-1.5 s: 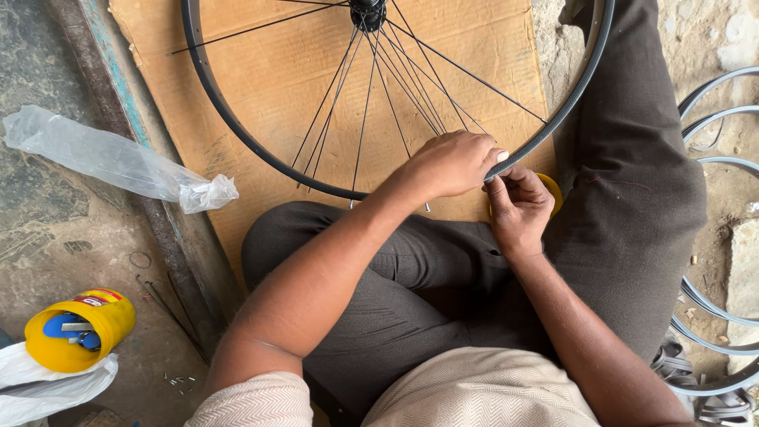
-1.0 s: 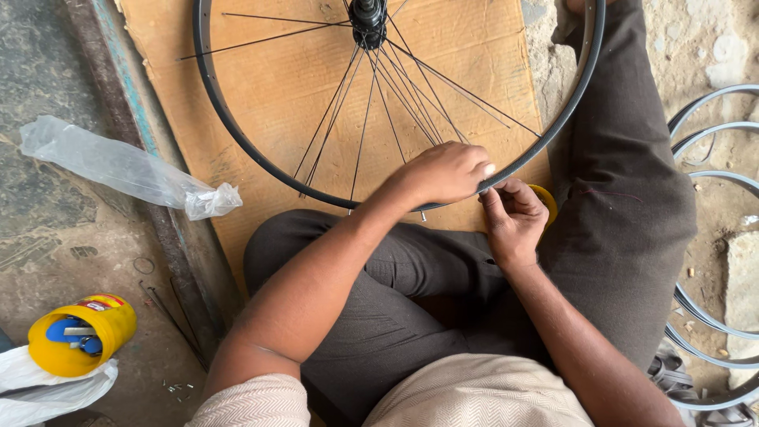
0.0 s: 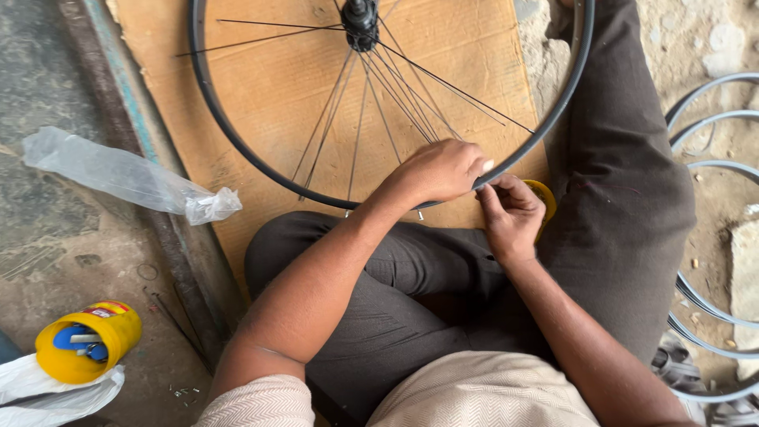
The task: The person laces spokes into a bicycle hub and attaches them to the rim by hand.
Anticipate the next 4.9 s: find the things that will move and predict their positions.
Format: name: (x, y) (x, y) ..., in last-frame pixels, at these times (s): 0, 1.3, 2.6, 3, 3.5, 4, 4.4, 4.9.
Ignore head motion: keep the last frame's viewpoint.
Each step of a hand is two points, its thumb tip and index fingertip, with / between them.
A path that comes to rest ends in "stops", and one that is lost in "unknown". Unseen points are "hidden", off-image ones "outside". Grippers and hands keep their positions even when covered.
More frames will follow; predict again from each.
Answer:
black spoked bicycle wheel: (362, 26) (343, 42) (350, 41) (348, 39) (347, 37) (361, 42) (371, 82) (371, 114)
left hand: (489, 162)/(474, 170) (443, 187)/(455, 169) (380, 75)/(385, 65) (385, 65)/(395, 67) (387, 91)/(384, 81) (395, 90)/(399, 82) (440, 109)/(443, 100) (450, 136)/(454, 136)
right hand: (482, 185)/(482, 180) (512, 172)/(497, 144) (430, 48)/(425, 39) (428, 98)/(433, 106) (397, 37)/(389, 39) outside (480, 203)/(474, 198) (527, 216)/(522, 211)

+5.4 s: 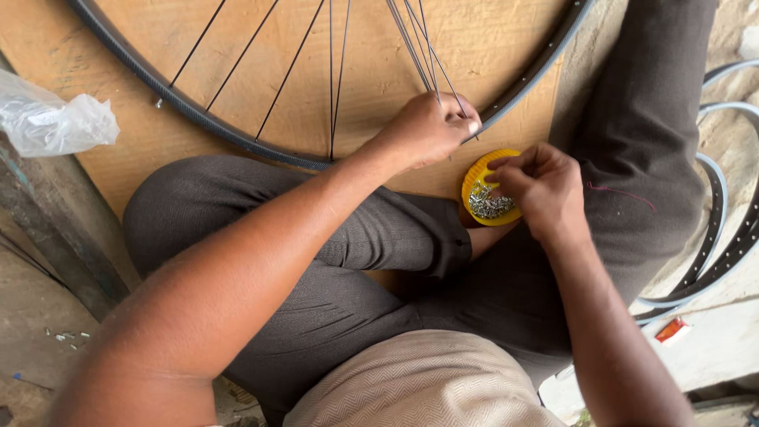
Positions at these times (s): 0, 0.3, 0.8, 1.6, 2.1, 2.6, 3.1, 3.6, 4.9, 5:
black spoked bicycle wheel: (338, 18) (337, 6) outside outside outside outside outside outside outside outside
left hand: (475, 129)/(475, 127) (490, 126)/(492, 135) (504, 114)/(507, 124) (509, 113)/(508, 123) (512, 119)/(512, 129) (518, 143)/(507, 154) (499, 145)/(491, 150) (503, 158)/(493, 162) (500, 158)/(483, 165) (501, 152)/(486, 158)
right hand: (500, 171)/(508, 171) (504, 136)/(502, 139) (510, 180)/(507, 176) (520, 154)/(529, 159) (527, 151)/(539, 151) (515, 164)/(535, 156) (488, 201)/(486, 196) (478, 203)/(476, 200) (485, 197)/(493, 197) (500, 187)/(489, 187)

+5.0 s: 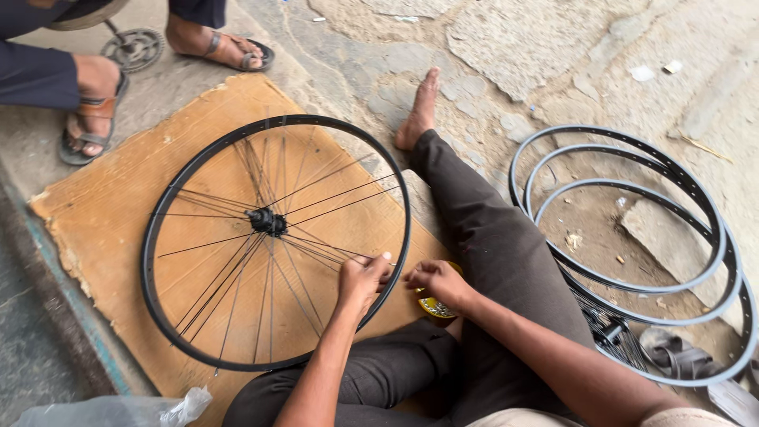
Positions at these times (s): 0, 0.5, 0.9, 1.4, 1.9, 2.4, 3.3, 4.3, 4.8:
black spoked bicycle wheel: (270, 224) (278, 222) (253, 217) (262, 225) (261, 226) (260, 221) (254, 205) (268, 211) (242, 217)
left hand: (392, 258)/(393, 267) (367, 274)/(371, 281) (361, 253)/(361, 258) (355, 249)/(356, 256) (351, 253)/(354, 261) (350, 249)/(352, 256) (358, 254)/(357, 258) (371, 259)/(360, 277) (356, 280)/(351, 267)
right hand: (411, 274)/(409, 280) (436, 243)/(429, 250) (405, 267)/(399, 262) (388, 282)/(386, 278) (386, 282)/(387, 277) (385, 281)/(388, 271) (372, 273)/(372, 270) (372, 279)/(376, 278) (383, 250)/(371, 224)

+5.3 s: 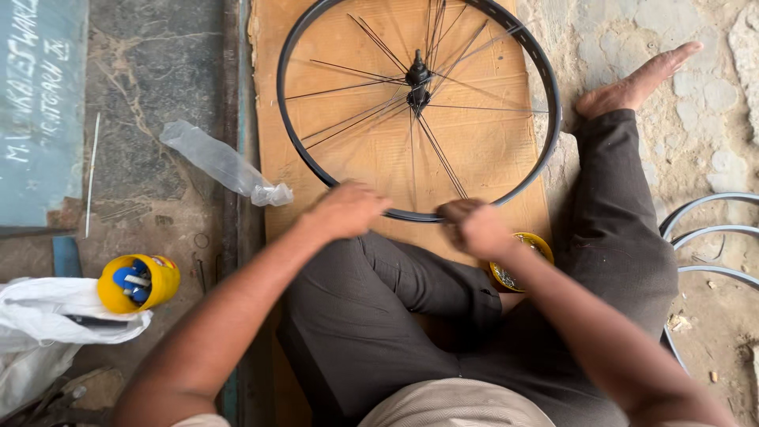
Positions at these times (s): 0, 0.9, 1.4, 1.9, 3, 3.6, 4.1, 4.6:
black spoked bicycle wheel: (417, 88) (395, 77) (389, 77) (393, 80) (401, 75) (403, 73) (393, 68) (392, 77)
left hand: (367, 215)/(377, 211) (457, 146)/(475, 116) (428, 117)/(429, 80) (403, 101)/(416, 97) (419, 109)/(418, 102) (422, 112)/(421, 101) (418, 105)/(415, 98) (412, 111)/(413, 101)
right hand: (446, 224)/(440, 209) (408, 230)/(405, 222) (454, 70)/(454, 67) (451, 143)/(450, 139) (433, 52)/(432, 53) (432, 74)/(422, 77) (410, 61)/(408, 62) (532, 22)/(525, 38)

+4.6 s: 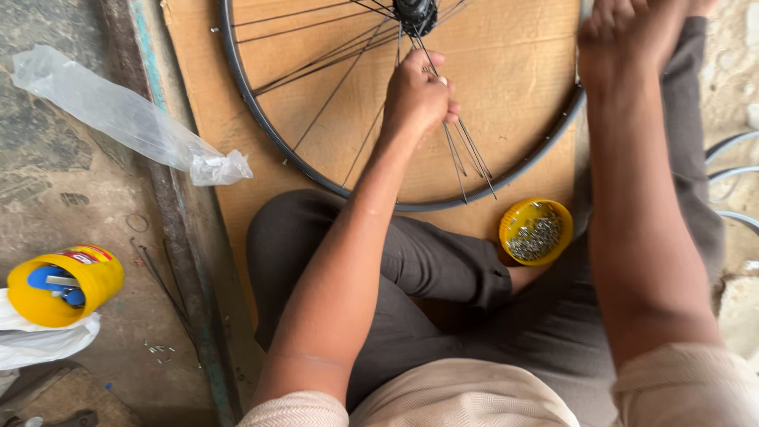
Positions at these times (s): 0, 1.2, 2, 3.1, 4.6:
black spoked bicycle wheel: (415, 17) (411, 110) (400, 119) (409, 88) (410, 85)
left hand: (440, 80)/(440, 61) (495, 138)/(500, 136) (492, 126)/(497, 122) (521, 147)/(524, 152) (541, 149)/(525, 136)
right hand: outside (528, 251)/(534, 252) (550, 197)/(537, 192) (561, 188)/(555, 177) (545, 177)/(562, 173)

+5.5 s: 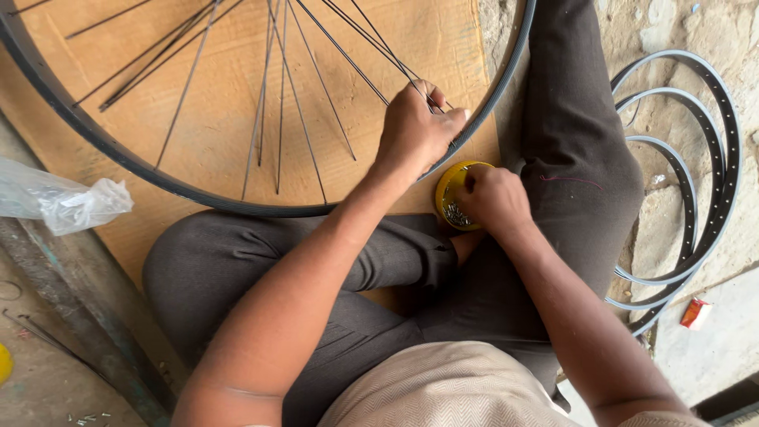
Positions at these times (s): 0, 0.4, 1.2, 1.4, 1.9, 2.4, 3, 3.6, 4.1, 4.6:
black spoked bicycle wheel: (273, 30) (275, 21) (306, 19) (303, 28) (302, 25) (303, 24) (305, 15) outside outside outside
left hand: (460, 113)/(438, 108) (466, 101)/(431, 83) (453, 91)/(442, 106) (451, 91)/(440, 100) (449, 96)/(440, 102) (450, 105)/(441, 108) (448, 100)/(439, 105) (455, 113)/(440, 102) (457, 129)/(435, 115) (434, 138)/(417, 121)
right hand: (460, 190)/(470, 187) (500, 149)/(484, 151) (518, 113)/(499, 125) (497, 132)/(480, 132) (462, 173)/(460, 166) (465, 161)/(480, 152) (456, 156)/(461, 147) (464, 148)/(483, 114) (453, 161)/(474, 128) (480, 145)/(499, 116)

